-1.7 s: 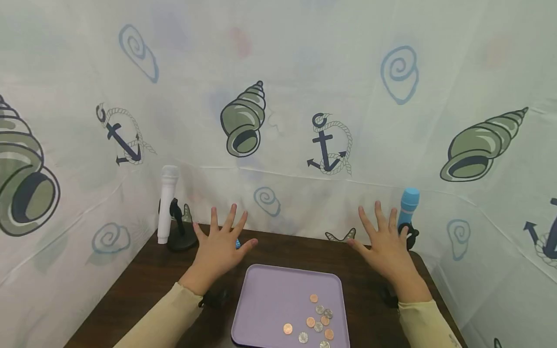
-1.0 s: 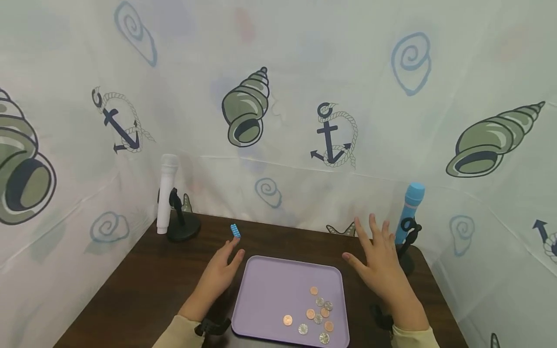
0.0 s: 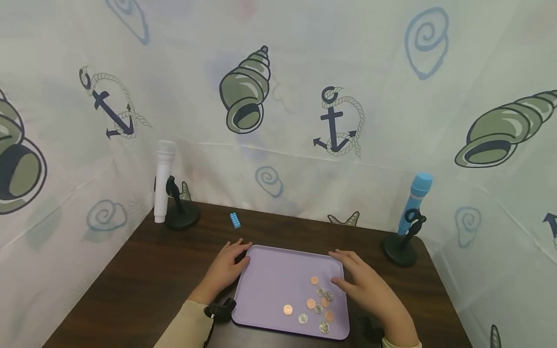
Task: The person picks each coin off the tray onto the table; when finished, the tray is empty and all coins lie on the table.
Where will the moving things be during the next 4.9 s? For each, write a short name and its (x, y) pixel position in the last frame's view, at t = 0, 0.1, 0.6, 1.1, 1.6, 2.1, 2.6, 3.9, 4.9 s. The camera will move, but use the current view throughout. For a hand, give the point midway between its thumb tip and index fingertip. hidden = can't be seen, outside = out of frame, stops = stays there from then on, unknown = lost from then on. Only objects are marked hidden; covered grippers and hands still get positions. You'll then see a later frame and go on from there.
silver coin: (328, 296) (328, 296) (327, 294) (329, 287) (329, 287) (329, 287) (330, 286) (361, 263) (362, 268)
right hand: (322, 267) (318, 272) (318, 296) (322, 287) (323, 288) (322, 287) (323, 289) (354, 263) (356, 257)

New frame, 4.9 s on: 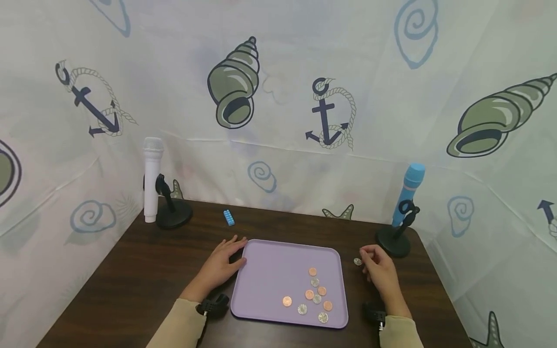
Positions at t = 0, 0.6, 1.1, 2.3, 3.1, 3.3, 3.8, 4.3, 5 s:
copper coin: (309, 294) (309, 294) (309, 294) (303, 282) (360, 257) (371, 260) (369, 261) stops
right hand: (351, 250) (303, 277) (298, 292) (296, 284) (354, 254) (363, 257) (361, 258) (360, 260) (351, 260)

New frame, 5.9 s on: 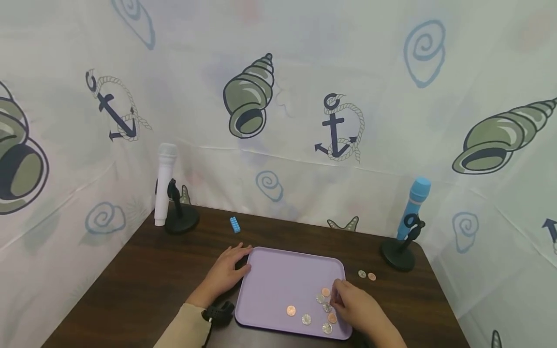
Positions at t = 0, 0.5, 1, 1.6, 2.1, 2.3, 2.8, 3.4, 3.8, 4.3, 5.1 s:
copper coin: (331, 301) (335, 293) (376, 275) (384, 281) stops
right hand: (326, 303) (330, 294) (370, 274) (377, 279) (376, 278) (376, 280) (376, 280) (376, 274) (347, 274) (312, 319) (318, 317)

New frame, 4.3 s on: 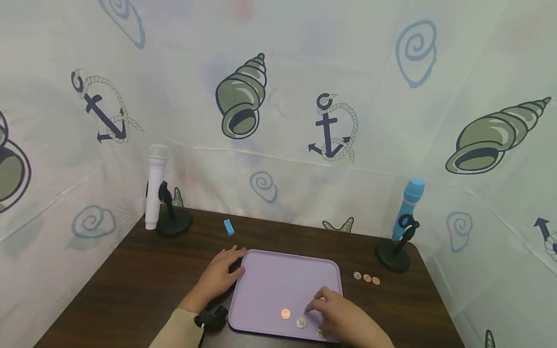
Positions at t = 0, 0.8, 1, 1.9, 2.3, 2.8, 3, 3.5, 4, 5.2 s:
copper coin: (327, 322) (326, 326) (326, 327) (322, 311) (336, 293) (382, 275) (390, 281) (389, 288) (387, 286) (386, 283)
right hand: (306, 322) (313, 320) (313, 321) (312, 314) (329, 295) (373, 277) (382, 279) (382, 286) (380, 285) (356, 264)

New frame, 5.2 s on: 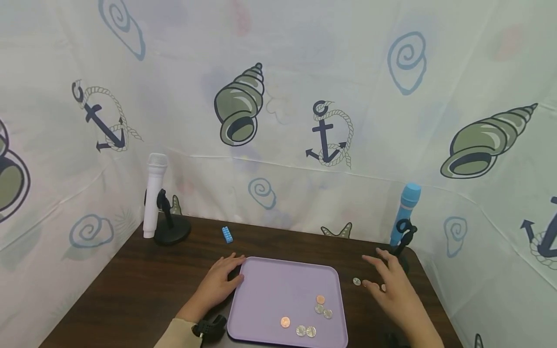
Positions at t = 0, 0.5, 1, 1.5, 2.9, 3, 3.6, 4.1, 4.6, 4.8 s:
copper coin: (320, 300) (320, 300) hidden hidden (354, 286) (366, 284) (396, 286) stops
right hand: (355, 269) (309, 304) (310, 316) (314, 318) (346, 288) (358, 285) (389, 281) (387, 287) (391, 287) (394, 284)

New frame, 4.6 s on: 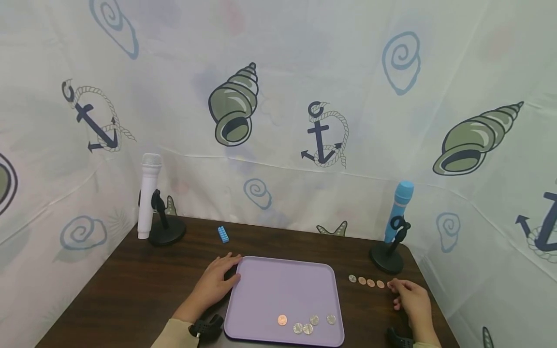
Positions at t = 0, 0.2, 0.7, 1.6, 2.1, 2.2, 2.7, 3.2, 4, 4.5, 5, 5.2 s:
silver coin: (307, 329) (307, 329) (307, 329) (307, 327) (307, 326) (307, 326) (305, 325) (323, 307) (350, 279) (357, 289) (351, 291) (351, 288)
right hand: (385, 282) (388, 279) (352, 261) (295, 331) (298, 326) (299, 325) (297, 328) (305, 315) (341, 278) (351, 287) (345, 290) (344, 290)

